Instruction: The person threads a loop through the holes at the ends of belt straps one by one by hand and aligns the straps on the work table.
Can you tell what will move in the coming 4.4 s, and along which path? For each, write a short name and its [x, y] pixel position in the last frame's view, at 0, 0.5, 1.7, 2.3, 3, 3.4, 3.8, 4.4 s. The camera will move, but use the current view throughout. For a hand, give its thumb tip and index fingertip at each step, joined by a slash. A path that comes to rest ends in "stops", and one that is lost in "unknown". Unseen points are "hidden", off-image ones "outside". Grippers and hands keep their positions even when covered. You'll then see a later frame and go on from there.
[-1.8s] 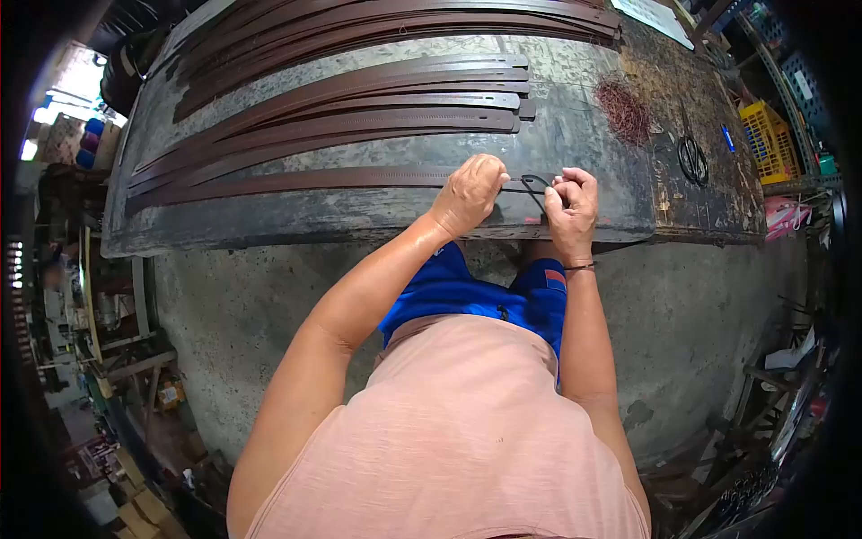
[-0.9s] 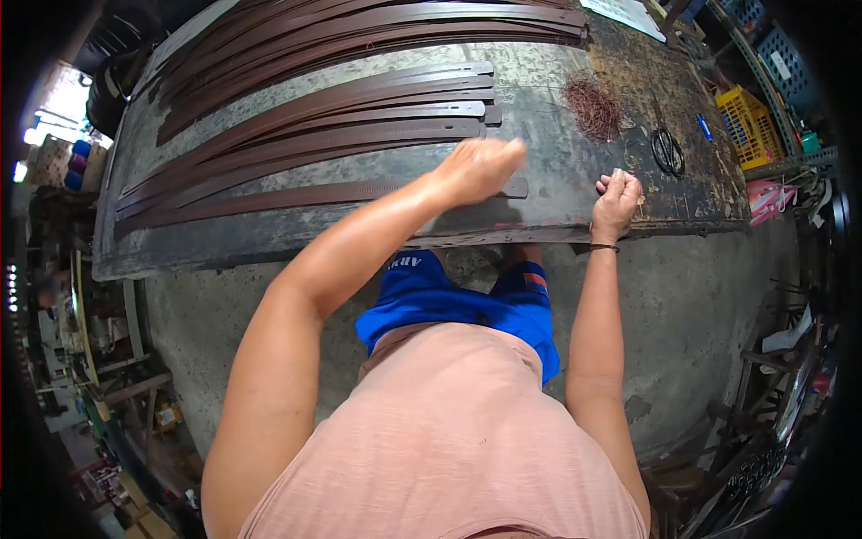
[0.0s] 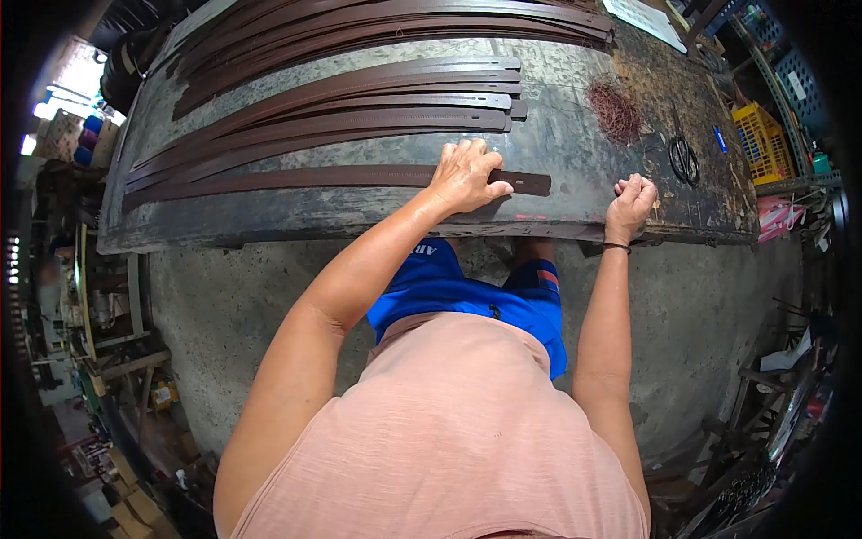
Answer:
brown leather belt strap: [334, 177] [257, 194] [307, 138] stops
brown leather belt strap: hidden hidden hidden [382, 18] [288, 74] [328, 127] [489, 99] [609, 199]
short curved dark green cord: [641, 163] hidden [624, 177] [632, 169] [652, 114] [602, 32] hidden hidden
left hand: [508, 192]/[496, 172] [518, 190]/[502, 176] [431, 61]/[422, 46] [415, 37]/[408, 26] [409, 3]/[404, 6] [563, 108]/[516, 73] [378, 123]/[386, 87] [397, 212]/[383, 174]
right hand: [637, 173]/[629, 178] [643, 174]/[637, 173] [634, 178]/[627, 180] [629, 180]/[625, 186] [645, 123]/[634, 113] [714, 93]/[683, 67] unknown

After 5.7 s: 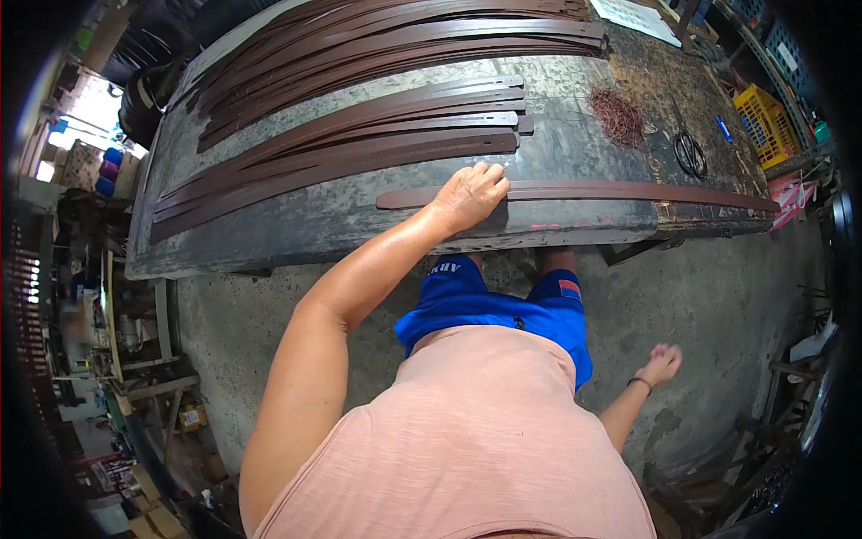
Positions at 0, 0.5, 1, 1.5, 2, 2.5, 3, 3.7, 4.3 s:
short curved dark green cord: hidden [541, 175] [528, 187] [528, 187] [528, 186] [537, 177] [535, 179] [528, 184] [538, 177]
right hand: [673, 345]/[672, 342] [554, 187]/[556, 190] [538, 195]/[543, 195] [536, 195]/[542, 194] [538, 194]/[541, 193] [546, 188]/[548, 191] [544, 189]/[547, 192] [539, 192]/[543, 192] [551, 186]/[555, 189]

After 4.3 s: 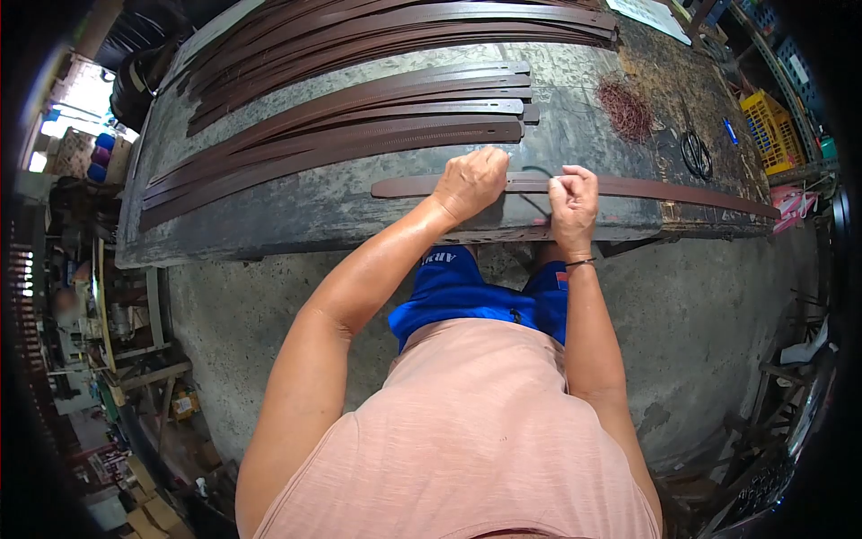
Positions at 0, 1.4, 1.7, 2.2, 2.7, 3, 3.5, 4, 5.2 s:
short curved dark green cord: [543, 170] [626, 160] [626, 153] [559, 160] [546, 172] [534, 184] stops
left hand: [501, 167]/[500, 164] [500, 185]/[497, 180] [499, 182]/[494, 178] [500, 188]/[513, 180] [500, 187]/[504, 182] stops
right hand: [557, 180]/[560, 183] [635, 177]/[631, 179] [630, 172]/[626, 171] [569, 174]/[567, 176] [555, 185]/[557, 191] [543, 193]/[547, 196] stops

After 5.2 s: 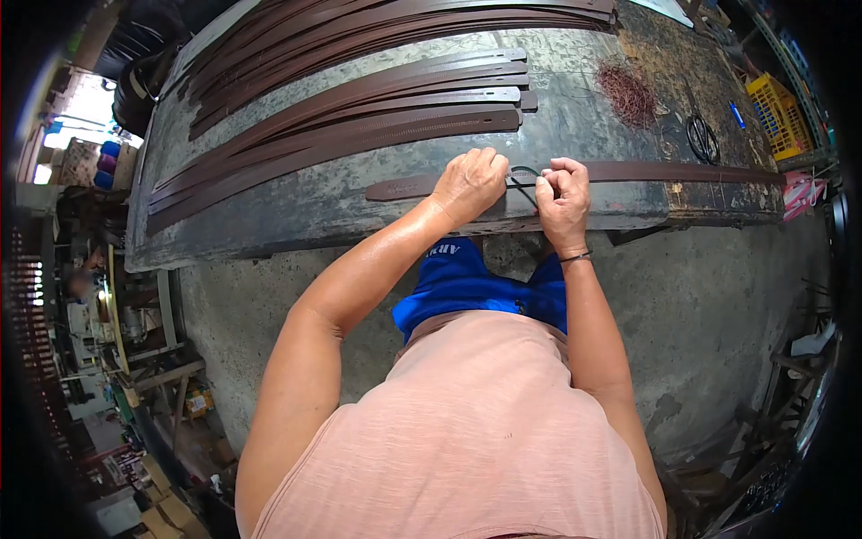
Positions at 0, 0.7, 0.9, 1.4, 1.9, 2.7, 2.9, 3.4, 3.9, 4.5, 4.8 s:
short curved dark green cord: [531, 170] [540, 162] [540, 159] [528, 171] [527, 172] [528, 172] [528, 172] [528, 172] [595, 146] [583, 151] [528, 168]
left hand: [498, 174]/[495, 172] [494, 180]/[495, 178] [497, 178]/[497, 175] [497, 173]/[494, 170] [496, 174]/[494, 171] [497, 174]/[494, 171] [496, 174]/[494, 171] [497, 174]/[494, 170] [576, 80]/[596, 61] [504, 193]/[507, 177] [500, 189]/[491, 179]
right hand: [542, 179]/[546, 181] [549, 172]/[551, 177] [550, 171]/[551, 176] [539, 181]/[544, 180] [537, 182]/[543, 181] [538, 183]/[543, 182] [537, 183]/[543, 181] [538, 182]/[543, 181] [602, 161]/[601, 167] [586, 163]/[586, 168] [541, 177]/[546, 178]

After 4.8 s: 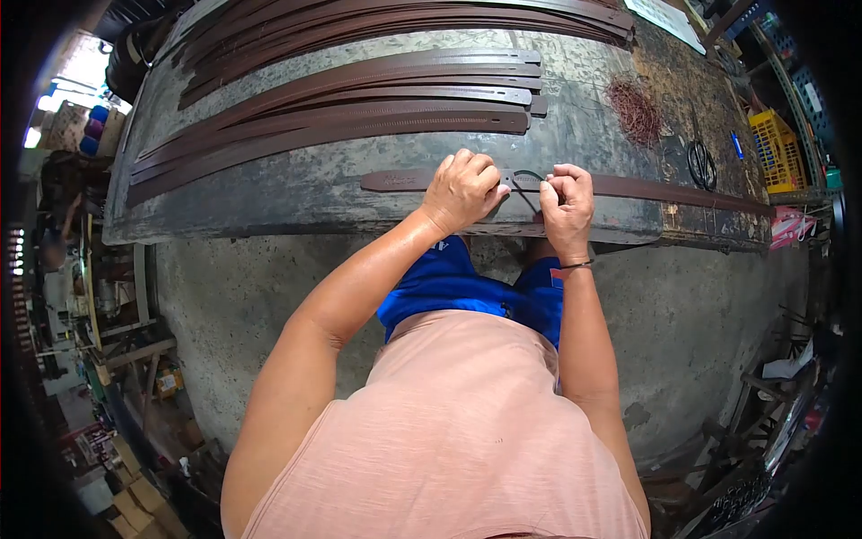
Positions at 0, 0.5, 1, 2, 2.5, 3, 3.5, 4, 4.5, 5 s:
brown leather belt strap: [593, 185] [587, 183] [579, 185] [578, 191] [583, 196] [470, 172] [421, 169] [450, 183] [445, 183] [440, 183]
short curved dark green cord: [533, 174] [556, 160] [593, 162] [587, 164] [588, 164] [590, 160] [675, 276] [682, 314] [619, 186] [527, 180]
left hand: [502, 192]/[495, 181] [505, 188]/[497, 166] [499, 188]/[492, 177] [491, 193]/[487, 186] [488, 195]/[490, 180] [212, 186]/[206, 163] [421, 187]/[413, 148] [502, 197]/[504, 182] [487, 172]/[482, 170] [485, 172]/[480, 171]
right hand: [545, 184]/[550, 186] [565, 177]/[562, 181] [593, 178]/[583, 177] [591, 183]/[580, 186] [592, 182]/[583, 185] [591, 178]/[583, 182] [687, 275]/[682, 273] [679, 324]/[680, 322] [629, 207]/[627, 204] [539, 189]/[543, 189]

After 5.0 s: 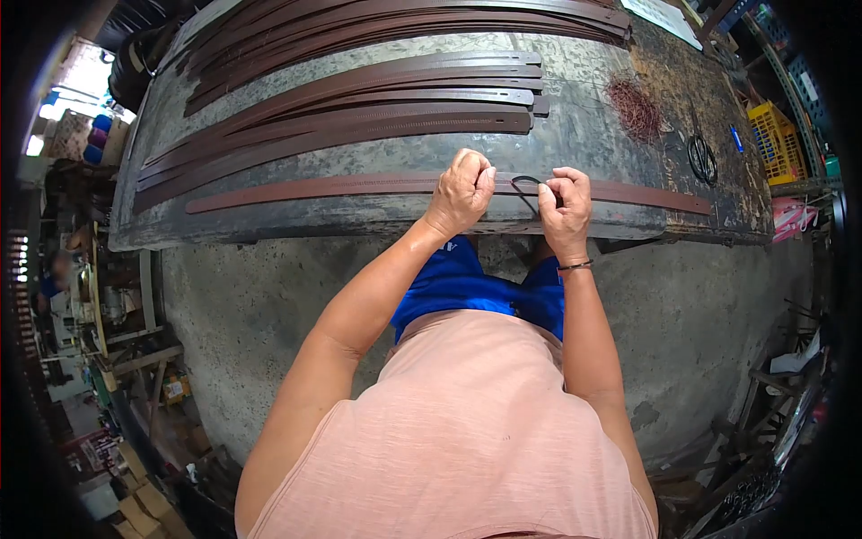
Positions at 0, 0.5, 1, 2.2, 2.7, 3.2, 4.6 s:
brown leather belt strap: [447, 182] [445, 181] [466, 182] [474, 171] [472, 181] [469, 179] [477, 178]
short curved dark green cord: [532, 178] [531, 178] [631, 215] hidden [693, 247] [552, 171] [574, 157]
left hand: [491, 170]/[486, 170] [492, 171]/[485, 169] [544, 124]/[539, 121] [498, 157]/[499, 147] [520, 176]/[511, 169] [517, 172]/[510, 168] [522, 169]/[511, 161]
right hand: [544, 187]/[548, 186] [543, 187]/[547, 186] [634, 232]/[633, 231] [630, 355]/[630, 349] [687, 263]/[691, 256] [562, 181]/[565, 182] [581, 172]/[575, 175]

